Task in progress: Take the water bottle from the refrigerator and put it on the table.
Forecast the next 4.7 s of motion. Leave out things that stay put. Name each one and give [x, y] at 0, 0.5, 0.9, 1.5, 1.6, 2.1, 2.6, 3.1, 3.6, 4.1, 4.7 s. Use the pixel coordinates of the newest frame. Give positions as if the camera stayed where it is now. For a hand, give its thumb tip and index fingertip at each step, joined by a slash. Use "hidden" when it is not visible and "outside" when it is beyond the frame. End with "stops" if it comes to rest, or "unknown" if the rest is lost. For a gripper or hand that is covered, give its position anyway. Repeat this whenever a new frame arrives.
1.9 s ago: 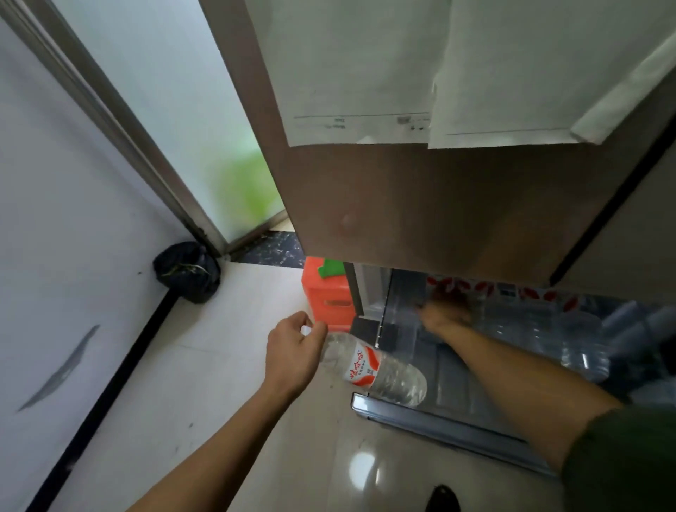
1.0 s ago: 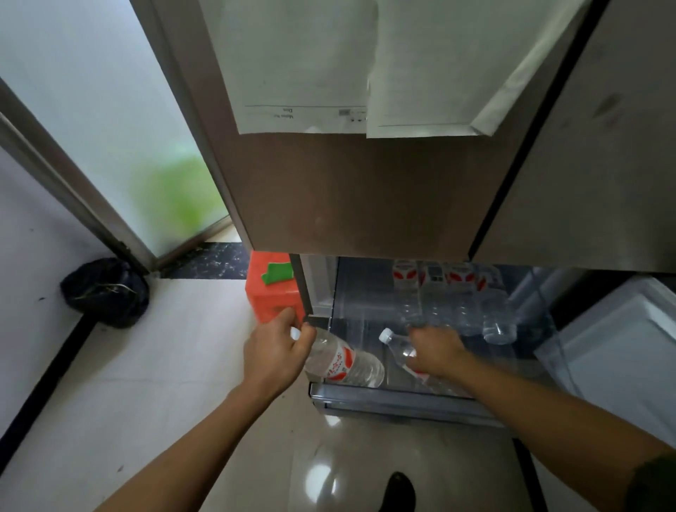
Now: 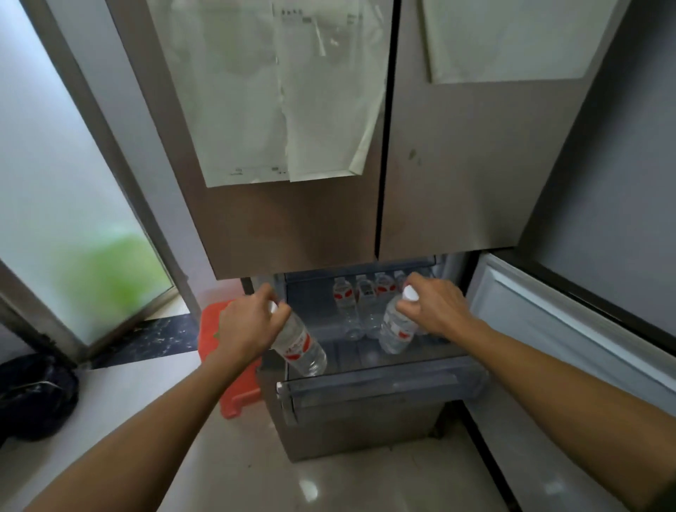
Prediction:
clear water bottle with red label: [297, 343] outside hidden hidden hidden hidden hidden hidden hidden hidden hidden
clear water bottle with red label: [399, 322] [303, 402] outside hidden hidden hidden hidden hidden hidden hidden hidden
left hand: [287, 299]/[274, 306] [153, 507]/outside unknown
right hand: [400, 300]/[410, 291] [273, 385]/[297, 363] outside unknown

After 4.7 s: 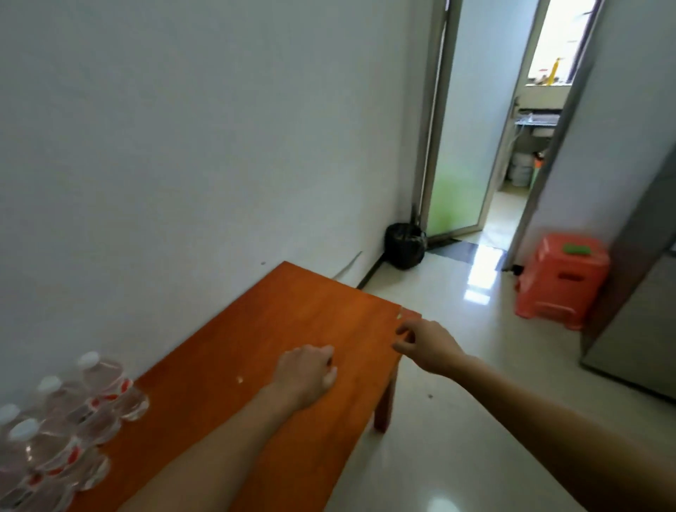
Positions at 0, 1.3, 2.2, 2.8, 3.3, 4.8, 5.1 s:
left hand: [341, 364]/[330, 363] outside outside outside outside outside outside
right hand: [389, 341]/[394, 335] outside outside outside outside outside outside

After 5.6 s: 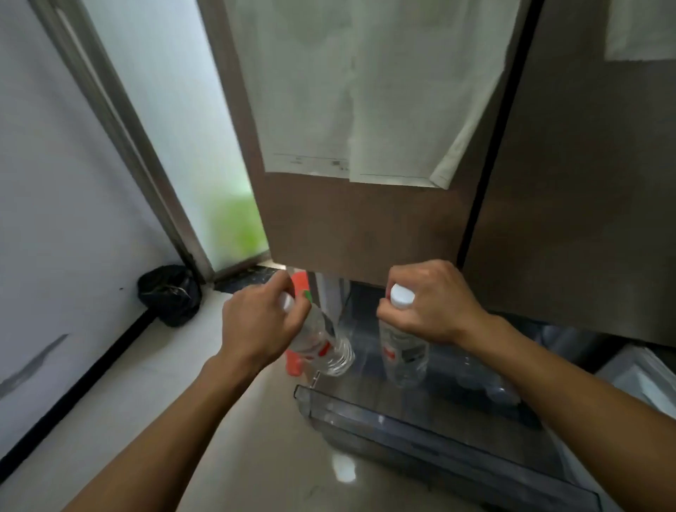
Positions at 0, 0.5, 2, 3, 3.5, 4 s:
clear water bottle with red label: [317, 339] outside hidden hidden hidden hidden
clear water bottle with red label: [404, 342] outside hidden hidden hidden hidden
left hand: [304, 291]/[290, 298] outside unknown
right hand: [382, 301]/[399, 303] outside/[25, 496] unknown

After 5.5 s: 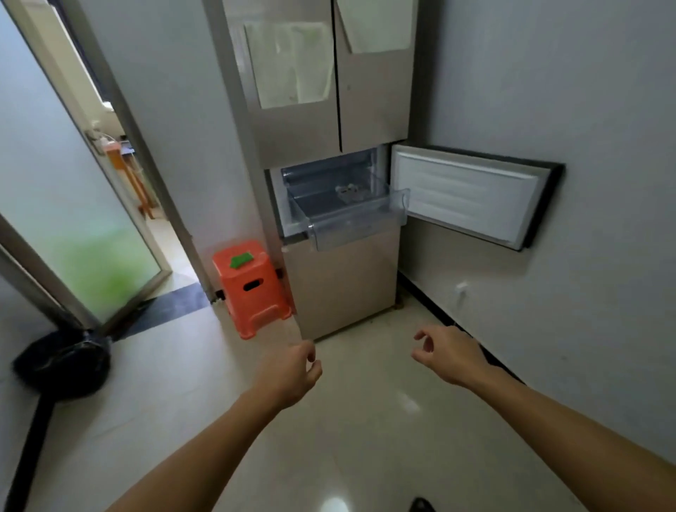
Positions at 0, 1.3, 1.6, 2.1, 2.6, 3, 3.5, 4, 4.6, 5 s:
clear water bottle with red label: [344, 194] [344, 194] [349, 190] [344, 209] [356, 223] [346, 209] [331, 201] [336, 197] [326, 169] [302, 234]
clear water bottle with red label: [358, 192] [358, 192] [358, 192] [358, 192] [363, 191] [362, 201] [367, 215] [369, 211] [354, 170] [325, 210]
left hand: [322, 358]/[313, 360] [328, 202]/[323, 206] [325, 205]/[321, 209] [326, 211]/[321, 215] [335, 218]/[336, 228] [325, 199]/[324, 204] [320, 190]/[318, 193] [330, 182]/[321, 193] [314, 152]/[306, 160] [278, 215]/[274, 221]
right hand: [410, 348]/[414, 338] [358, 187]/[363, 189] [350, 197]/[357, 200] [358, 215]/[354, 211] [360, 195]/[362, 190] [361, 201]/[364, 191] [353, 208]/[347, 199] [348, 203]/[347, 202] [346, 151]/[348, 154] [306, 182]/[309, 185]

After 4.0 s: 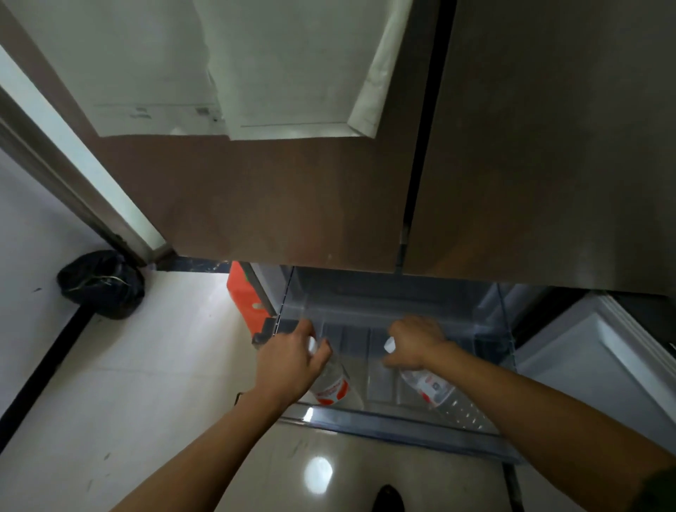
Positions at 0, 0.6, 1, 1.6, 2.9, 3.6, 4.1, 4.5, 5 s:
clear water bottle with red label: [330, 380] [228, 430] outside hidden hidden hidden hidden hidden hidden
clear water bottle with red label: [432, 385] [376, 392] outside outside hidden hidden hidden hidden hidden
left hand: [330, 337]/[314, 334] [194, 368]/[182, 365] outside unknown
right hand: [383, 359]/[393, 340] [350, 366]/[368, 356] outside outside unknown

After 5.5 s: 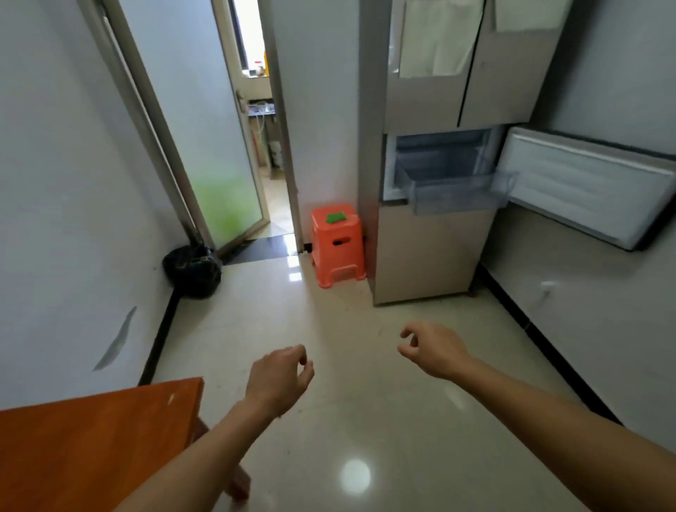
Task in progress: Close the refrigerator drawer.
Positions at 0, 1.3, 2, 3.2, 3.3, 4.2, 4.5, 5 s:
clear plastic refrigerator drawer: [449, 177] [449, 177] [447, 166] [440, 160] stops
brown refrigerator door with white lining: [586, 188] [586, 188] [586, 188] [586, 188] [582, 190] [501, 210] [467, 182] [451, 172]
left hand: [312, 357]/[305, 362] [432, 183]/[435, 188] [421, 173]/[428, 176] [449, 155]/[445, 163] [457, 157]/[453, 166] [462, 184]/[463, 195] [441, 158]/[439, 166] [400, 143]/[401, 146]
right hand: [395, 344]/[400, 334] [491, 178]/[485, 185] [478, 166]/[470, 171] [511, 125]/[511, 129] [529, 122]/[531, 122] [509, 150]/[521, 145] [467, 154]/[469, 143] [431, 161]/[432, 140]

